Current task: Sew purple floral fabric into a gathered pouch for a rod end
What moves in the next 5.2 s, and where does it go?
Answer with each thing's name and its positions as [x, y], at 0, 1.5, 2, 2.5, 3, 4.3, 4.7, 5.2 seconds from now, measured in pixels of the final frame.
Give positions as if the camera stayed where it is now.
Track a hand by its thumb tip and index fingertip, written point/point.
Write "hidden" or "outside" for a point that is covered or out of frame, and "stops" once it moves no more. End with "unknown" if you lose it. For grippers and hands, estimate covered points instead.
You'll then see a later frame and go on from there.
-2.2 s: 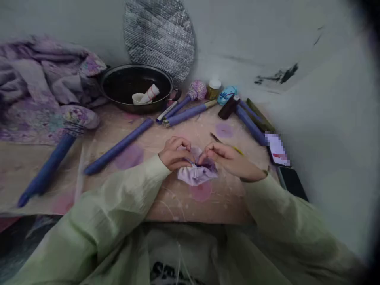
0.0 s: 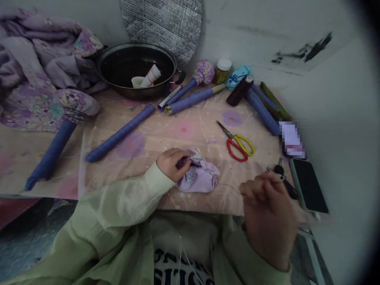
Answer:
sewing needle with dark thread: [239, 188] [196, 167] [196, 166] [197, 167] [196, 167] [197, 168] [197, 167] [211, 160]
right hand: [266, 183]/[267, 180] [198, 170]/[193, 171] [197, 170]/[193, 171] [199, 171]/[194, 172] [198, 170]/[194, 172] [198, 171]/[194, 175] [198, 170]/[195, 173] [215, 163]/[210, 161]

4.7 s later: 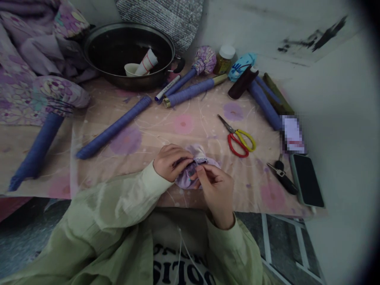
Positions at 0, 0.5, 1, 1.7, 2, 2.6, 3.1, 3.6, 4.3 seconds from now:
small purple floral fabric pouch: [195, 168] [198, 172] [198, 173] [200, 172] [200, 172] [200, 172] [195, 175] [190, 157] [194, 159]
sewing needle with dark thread: [197, 164] [213, 157] [195, 151] [220, 110] [232, 105] [235, 98] [214, 143] [310, 161] [318, 158]
left hand: [192, 160]/[193, 159] [193, 162]/[194, 161] [191, 161]/[193, 161] [193, 164]/[195, 162] [193, 165]/[195, 165] [194, 167]/[194, 163] [204, 160]/[202, 159] [194, 137]/[204, 140] [201, 153]/[203, 154]
right hand: [198, 167]/[195, 170] [217, 161]/[212, 158] [195, 152]/[194, 159] [232, 92]/[232, 90] [243, 86]/[249, 83] [245, 80]/[248, 81] [220, 134]/[219, 143] outside outside

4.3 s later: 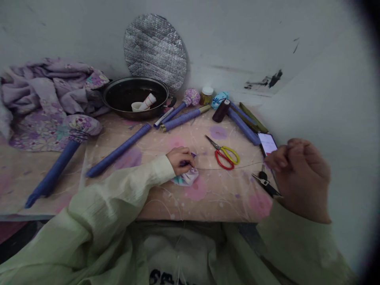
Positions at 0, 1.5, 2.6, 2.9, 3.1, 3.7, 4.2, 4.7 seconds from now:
sewing needle with dark thread: [264, 162] [193, 164] [198, 165] [203, 165] [199, 167] [201, 164] [200, 166] [198, 171]
left hand: [192, 167]/[194, 167] [190, 168]/[186, 165] [180, 155]/[174, 155] [180, 155]/[177, 156] [179, 152]/[178, 153] [192, 162]/[191, 164] [193, 166]/[191, 166] [193, 164]/[193, 164]
right hand: [291, 143]/[292, 148] [195, 165]/[194, 169] [199, 166]/[199, 169] [203, 165]/[204, 166] [200, 171]/[200, 167] [206, 164]/[204, 163] [203, 166]/[204, 165] [202, 174]/[201, 171]

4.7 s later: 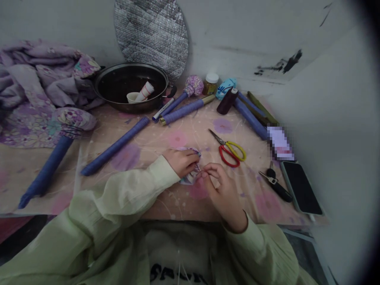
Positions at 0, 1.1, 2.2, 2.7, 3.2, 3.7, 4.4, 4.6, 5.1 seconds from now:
sewing needle with dark thread: [200, 170] [212, 172] [218, 188] [216, 189] [216, 191] [216, 192] [217, 193] [218, 193] [221, 193]
left hand: [195, 162]/[195, 162] [184, 159]/[187, 160] [192, 155]/[191, 150] [193, 153]/[194, 150] [190, 158]/[193, 155] [186, 153]/[188, 152] [194, 162]/[196, 156] [193, 163]/[196, 158] [189, 163]/[193, 162]
right hand: [205, 174]/[204, 171] [213, 174]/[213, 175] [222, 188]/[221, 191] [220, 190]/[219, 193] [220, 193]/[219, 197] [221, 195]/[220, 198] [222, 197]/[221, 200] [222, 197]/[222, 200] [225, 196]/[224, 200]

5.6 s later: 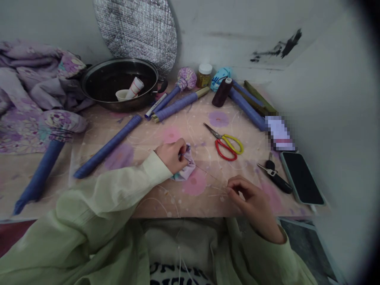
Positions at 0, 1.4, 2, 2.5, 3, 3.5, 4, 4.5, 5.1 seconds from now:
sewing needle with dark thread: [224, 186] [231, 187] [241, 192] [245, 194] [249, 194] [250, 194] [251, 194] [256, 196] [269, 207]
left hand: [181, 158]/[182, 154] [184, 159]/[184, 154] [182, 159]/[183, 154] [182, 158]/[183, 154] [183, 159]/[184, 160] [183, 160]/[185, 161] [182, 162]/[187, 158] [186, 162]/[189, 159] [190, 165]/[196, 162]
right hand: [228, 189]/[229, 193] [249, 176]/[250, 180] [259, 181]/[259, 188] [263, 183]/[264, 189] [268, 184]/[268, 188] [271, 184]/[270, 188] [270, 184]/[271, 189] [277, 188]/[278, 190] [299, 198]/[299, 200]

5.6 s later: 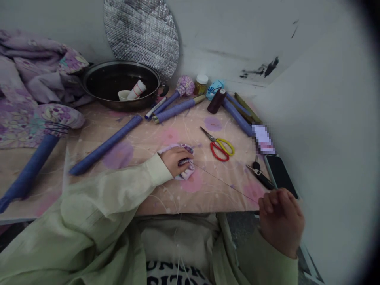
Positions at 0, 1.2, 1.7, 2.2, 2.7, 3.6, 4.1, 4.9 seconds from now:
small purple floral fabric pouch: [182, 162] [173, 160] [173, 159] [176, 158] [179, 159] [181, 162] stops
sewing needle with dark thread: [258, 203] [215, 159] [187, 162] [185, 164] [186, 163] [202, 162] [205, 165] [206, 165]
left hand: [188, 163]/[194, 159] [192, 167]/[191, 172] [191, 178]/[187, 182] [190, 169]/[185, 173] [188, 165]/[183, 168] [181, 158]/[179, 153] [181, 149]/[182, 145] [185, 151]/[191, 144]
right hand: [281, 194]/[280, 197] [217, 162]/[215, 164] [191, 162]/[186, 164] [193, 167]/[188, 169] [189, 168]/[189, 168] [207, 163]/[202, 164] [208, 166]/[204, 167] [209, 166]/[205, 167]

